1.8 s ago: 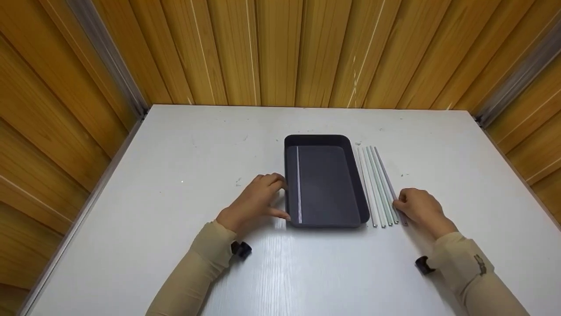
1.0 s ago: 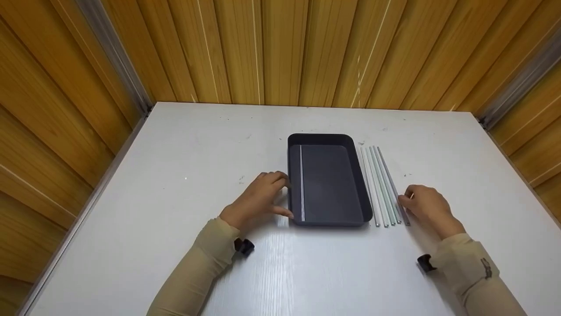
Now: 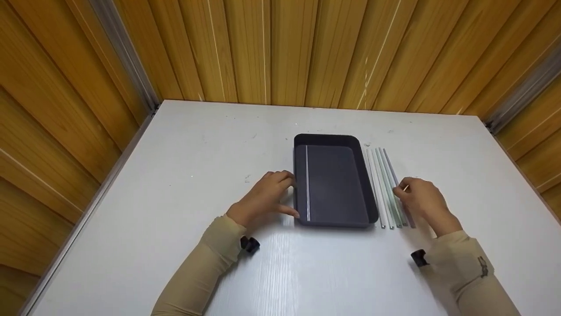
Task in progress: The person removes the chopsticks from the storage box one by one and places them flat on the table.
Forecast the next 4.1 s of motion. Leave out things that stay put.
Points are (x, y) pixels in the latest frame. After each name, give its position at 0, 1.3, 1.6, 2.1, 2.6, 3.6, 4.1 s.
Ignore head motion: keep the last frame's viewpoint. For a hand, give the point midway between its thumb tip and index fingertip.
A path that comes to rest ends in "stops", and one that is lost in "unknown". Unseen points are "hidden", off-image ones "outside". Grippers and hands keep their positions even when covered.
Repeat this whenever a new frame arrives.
right hand: (401, 193) (366, 185) (359, 187) (346, 190) (334, 193) (318, 201) (314, 202)

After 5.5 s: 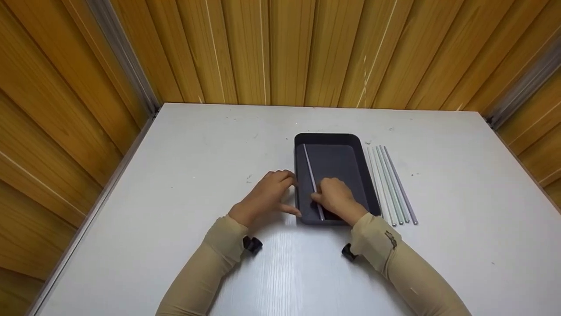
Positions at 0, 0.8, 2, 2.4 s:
light purple chopstick: (313, 181) (322, 177) (343, 173) (348, 173)
right hand: (322, 200) (331, 195) (352, 191) (358, 191)

